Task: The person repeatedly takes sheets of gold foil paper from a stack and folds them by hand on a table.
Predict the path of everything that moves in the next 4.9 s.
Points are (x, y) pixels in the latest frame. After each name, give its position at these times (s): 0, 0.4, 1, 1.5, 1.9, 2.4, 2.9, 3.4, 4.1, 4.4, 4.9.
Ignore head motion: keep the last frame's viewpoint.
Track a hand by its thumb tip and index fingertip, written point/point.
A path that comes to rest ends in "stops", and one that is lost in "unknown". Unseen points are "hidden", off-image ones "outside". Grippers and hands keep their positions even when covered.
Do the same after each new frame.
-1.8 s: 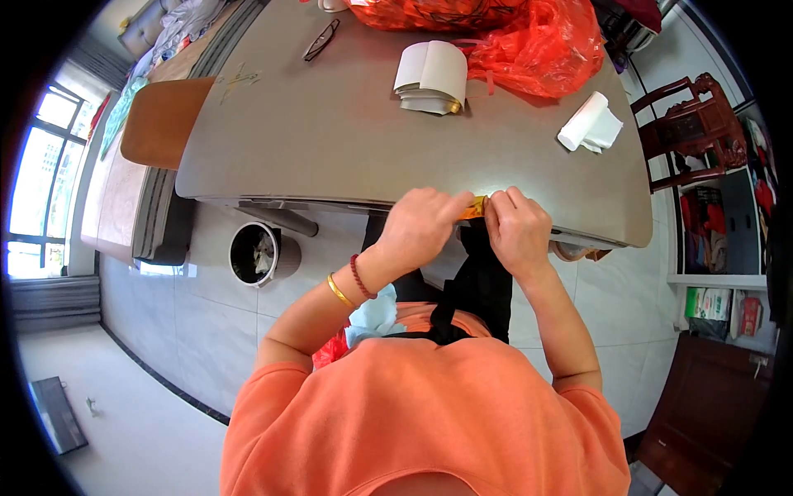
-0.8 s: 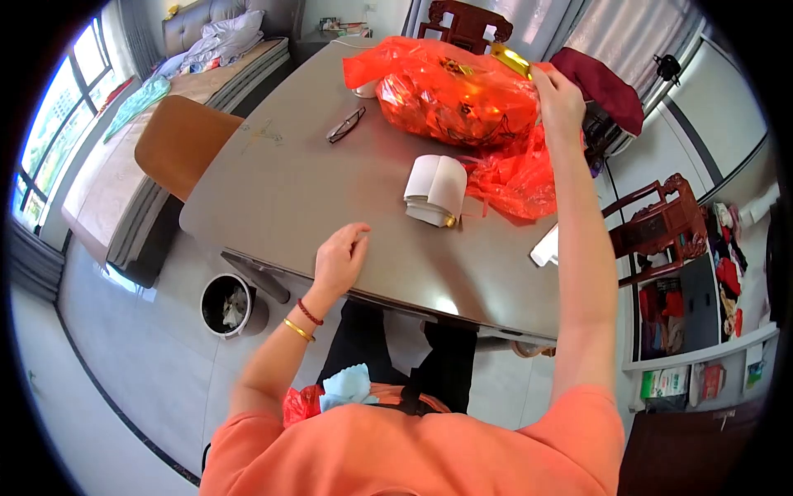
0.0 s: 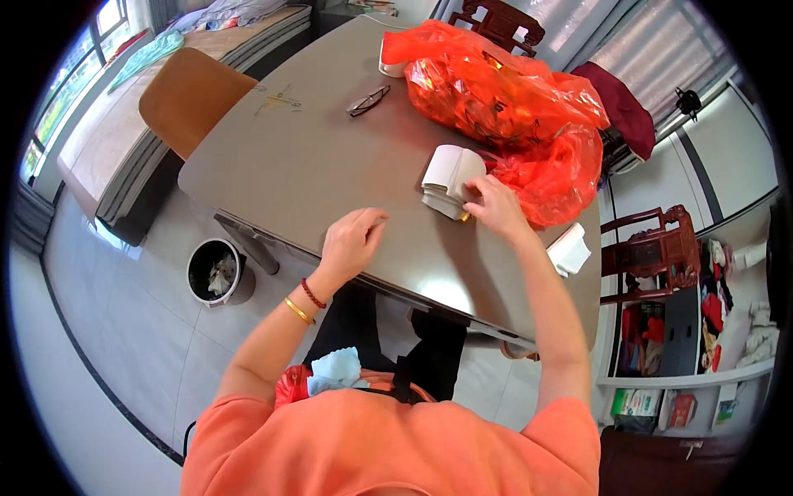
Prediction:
gold foil sheet with white back: (466, 174) (454, 216) (444, 273) (444, 276) (444, 281) (440, 279) (435, 268) (457, 282) (452, 276) (452, 276) (451, 269)
gold foil sheet with white back: hidden hidden hidden hidden hidden hidden (464, 268) (462, 228) (458, 172) stops
left hand: (380, 224)/(383, 217) (398, 247)/(402, 224) (418, 295)/(428, 288) (425, 275)/(421, 275) (424, 283)/(416, 278) (426, 272)/(428, 263) (415, 274)/(424, 265) (422, 294)/(423, 292) (433, 271)/(427, 267) (438, 261)/(435, 254) (438, 312)/(458, 282)
right hand: (466, 209)/(471, 188) (448, 255)/(450, 248) (452, 307)/(459, 304) (462, 293)/(465, 294) (460, 295)/(465, 296) (463, 294)/(465, 292) (482, 289)/(486, 281) (555, 150)/(565, 154) (478, 294)/(477, 267) (466, 289)/(463, 269) (466, 284)/(471, 258)

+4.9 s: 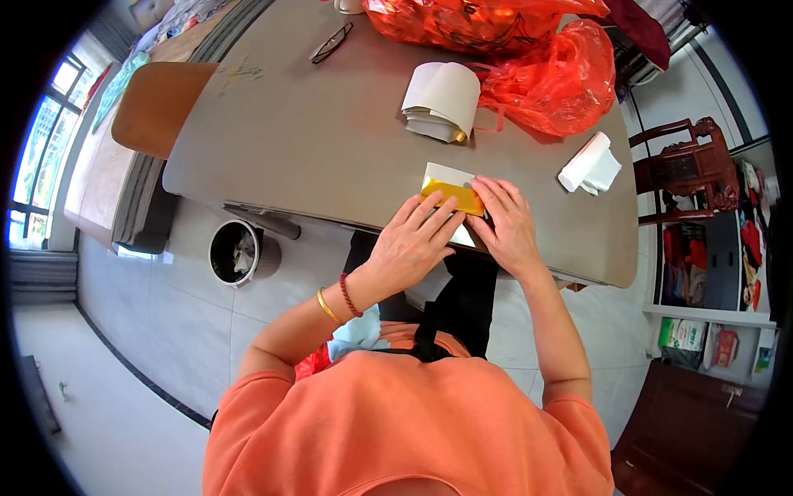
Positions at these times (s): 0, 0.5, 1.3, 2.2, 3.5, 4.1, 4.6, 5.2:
gold foil sheet with white back: (451, 200) (452, 199) (452, 197) (460, 201) (458, 198) (471, 202) (483, 230) (465, 220)
left hand: (446, 252)/(461, 214) (448, 252)/(462, 208) (446, 252)/(464, 207) (443, 255)/(470, 211) (420, 243)/(436, 197) (445, 251)/(457, 206) (428, 241)/(429, 203) (445, 240)/(452, 224)
right hand: (473, 215)/(473, 183) (475, 221)/(475, 194) (477, 220)/(476, 195) (494, 227)/(491, 205) (454, 252)/(461, 214) (481, 254)/(478, 231) (487, 253)/(489, 240) (496, 253)/(501, 242)

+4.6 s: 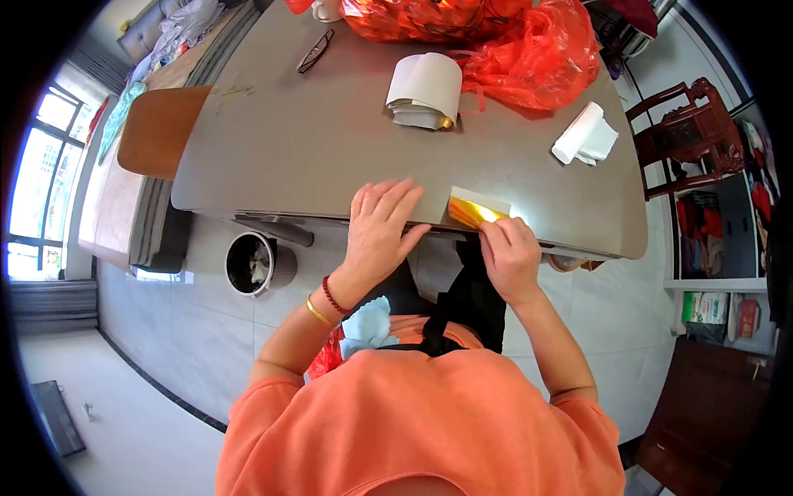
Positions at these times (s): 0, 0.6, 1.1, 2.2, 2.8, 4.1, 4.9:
gold foil sheet with white back: (477, 211) (456, 202) (451, 204) (451, 201) (453, 202) (449, 202) (443, 201)
left hand: (423, 227)/(418, 188) (440, 224)/(444, 208) (437, 229)/(439, 203) (439, 219)/(438, 197) (437, 200)/(431, 190) (452, 245)/(455, 195) (429, 237)/(412, 179)
right hand: (485, 233)/(484, 220) (492, 231)/(494, 219) (471, 231)/(470, 203) (468, 224)/(469, 201) (467, 210)/(471, 198) (470, 206)/(472, 182) (473, 240)/(471, 196)

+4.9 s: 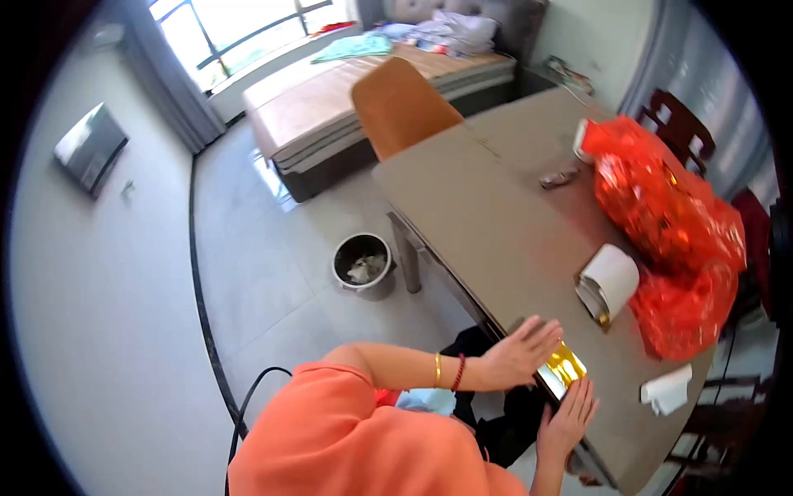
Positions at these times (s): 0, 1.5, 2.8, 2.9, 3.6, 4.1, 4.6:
gold foil sheet with white back: (560, 370) (564, 373) (575, 379) (583, 377) (560, 368) (557, 364) (556, 363)
left hand: (530, 383)/(558, 341) (534, 404)/(569, 354) (554, 389)/(576, 331) (565, 391)/(579, 356) (539, 382)/(559, 375) (532, 381)/(555, 375) (529, 379)/(556, 377)
right hand: (551, 407)/(579, 381) (551, 403)/(582, 376) (573, 398)/(579, 390) (564, 395)/(567, 387) (552, 395)/(565, 381) (566, 382)/(568, 378) (565, 379)/(569, 380)

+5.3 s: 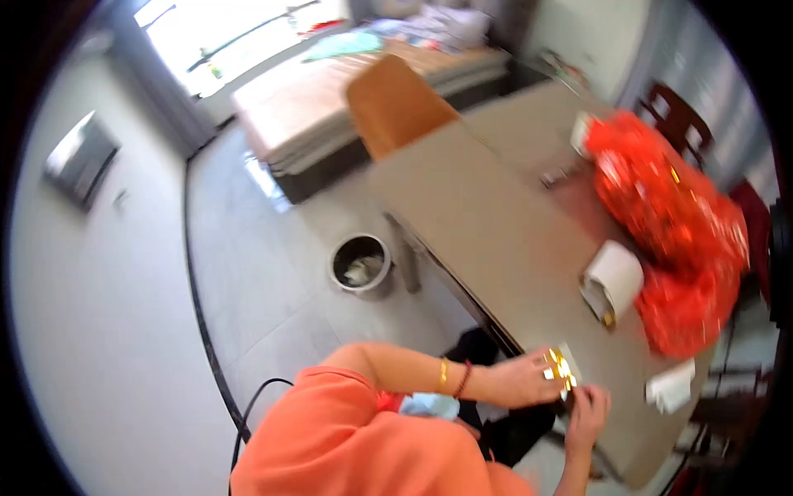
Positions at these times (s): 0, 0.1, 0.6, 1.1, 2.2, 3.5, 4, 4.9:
left hand: (540, 396)/(560, 387) (542, 394)/(563, 384) (545, 394)/(565, 385) (549, 398)/(566, 385) (554, 367)/(559, 360) (556, 367)/(557, 359) (557, 358)/(562, 348) (557, 364)/(563, 360)
right hand: (577, 397)/(577, 388) (575, 400)/(578, 387) (575, 399)/(578, 386) (562, 396)/(575, 376) (558, 401)/(565, 380) (554, 404)/(558, 379) (557, 395)/(562, 379) (575, 383)/(578, 377)

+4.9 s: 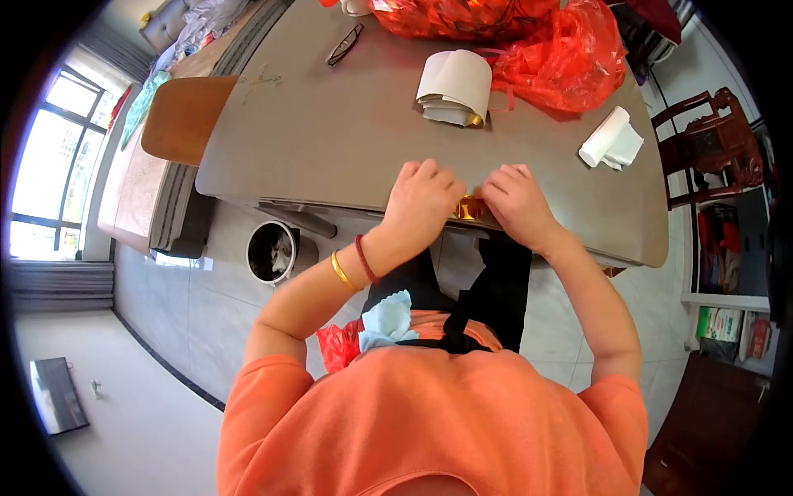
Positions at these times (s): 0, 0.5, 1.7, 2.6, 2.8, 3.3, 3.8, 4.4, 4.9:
gold foil sheet with white back: (470, 208) (464, 208) (485, 212) (480, 209) (477, 208) (486, 214) (476, 212) (490, 59) hidden
left hand: (448, 201)/(451, 192) (448, 222)/(459, 197) (465, 213)/(459, 225) (470, 222)/(465, 195) (462, 216)/(461, 184) (462, 224)/(482, 208) (451, 202)/(464, 180) (383, 154)/(385, 134) (388, 160)/(390, 148)
right hand: (486, 204)/(483, 197) (484, 223)/(478, 198) (494, 225)/(485, 220) (502, 214)/(508, 217) (500, 219)/(508, 226) (498, 209)/(509, 222) (495, 208)/(507, 223) (515, 58)/(537, 88) (446, 93)/(452, 62)

